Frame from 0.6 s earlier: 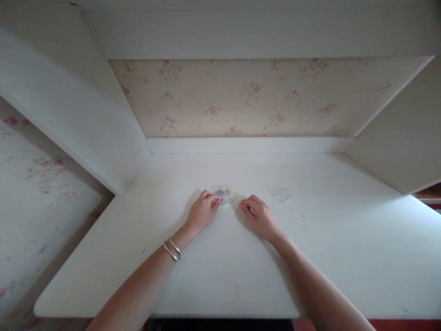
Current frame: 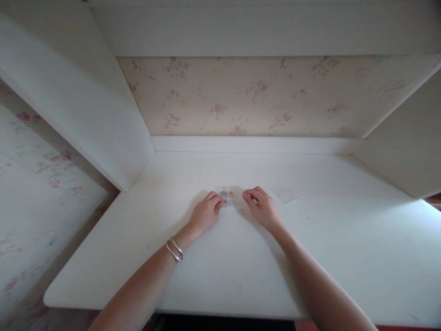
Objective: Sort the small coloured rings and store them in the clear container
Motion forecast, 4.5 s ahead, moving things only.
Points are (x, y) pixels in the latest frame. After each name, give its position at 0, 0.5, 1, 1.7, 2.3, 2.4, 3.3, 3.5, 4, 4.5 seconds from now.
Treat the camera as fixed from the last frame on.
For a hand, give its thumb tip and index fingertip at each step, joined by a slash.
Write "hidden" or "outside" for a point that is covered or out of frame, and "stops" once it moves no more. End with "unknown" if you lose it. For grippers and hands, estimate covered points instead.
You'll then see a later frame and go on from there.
clear plastic container: (225, 196) (225, 196) (225, 196) (225, 196) (226, 198) (226, 197) (230, 205) (231, 207) stops
clear plastic lid: (284, 194) (284, 194) (284, 194) (284, 194) (245, 207) (242, 207) (236, 205) (235, 206) (233, 208) (232, 209)
small pale ring: (243, 212) (244, 211) (242, 208) (233, 197) hidden hidden hidden hidden hidden hidden
left hand: (222, 202)/(225, 204) (246, 218)/(245, 214) (243, 212)/(243, 214) (232, 199)/(232, 201) (232, 210)/(233, 196) (230, 208)/(232, 198) (233, 221)/(227, 190) (234, 225)/(229, 194) stops
right hand: (246, 195)/(243, 197) (269, 191)/(266, 193) (273, 191)/(269, 192) (276, 195)/(277, 190) (253, 195)/(239, 200) (249, 198)/(238, 202) (245, 201)/(244, 191) (242, 204)/(242, 193) (242, 206)/(241, 195) (240, 208)/(236, 200)

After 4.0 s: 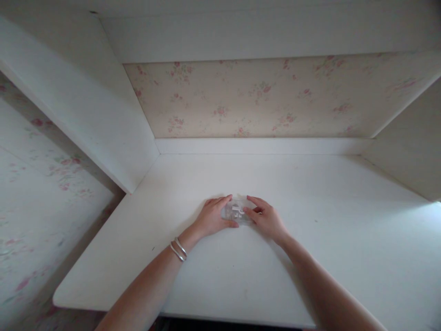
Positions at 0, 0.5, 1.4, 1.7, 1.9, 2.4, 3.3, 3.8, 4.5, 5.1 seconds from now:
clear plastic lid: (238, 211) (236, 212) (235, 212) (236, 211) (236, 212) (236, 214) (236, 206) (236, 201) (236, 206) (240, 208)
left hand: (237, 228)/(233, 197) (237, 230)/(236, 198) (238, 226)/(237, 201) (238, 227)/(237, 202) (238, 227)/(236, 201) (235, 230)/(234, 197) (235, 224)/(230, 192) (233, 216)/(229, 192) (232, 209)/(228, 197) (229, 203)/(230, 207)
right hand: (246, 208)/(246, 197) (245, 211)/(241, 202) (245, 213)/(239, 204) (247, 221)/(241, 203) (247, 221)/(241, 203) (247, 229)/(241, 205) (249, 216)/(248, 196) (247, 212)/(244, 198) (232, 225)/(247, 193) (239, 223)/(242, 196)

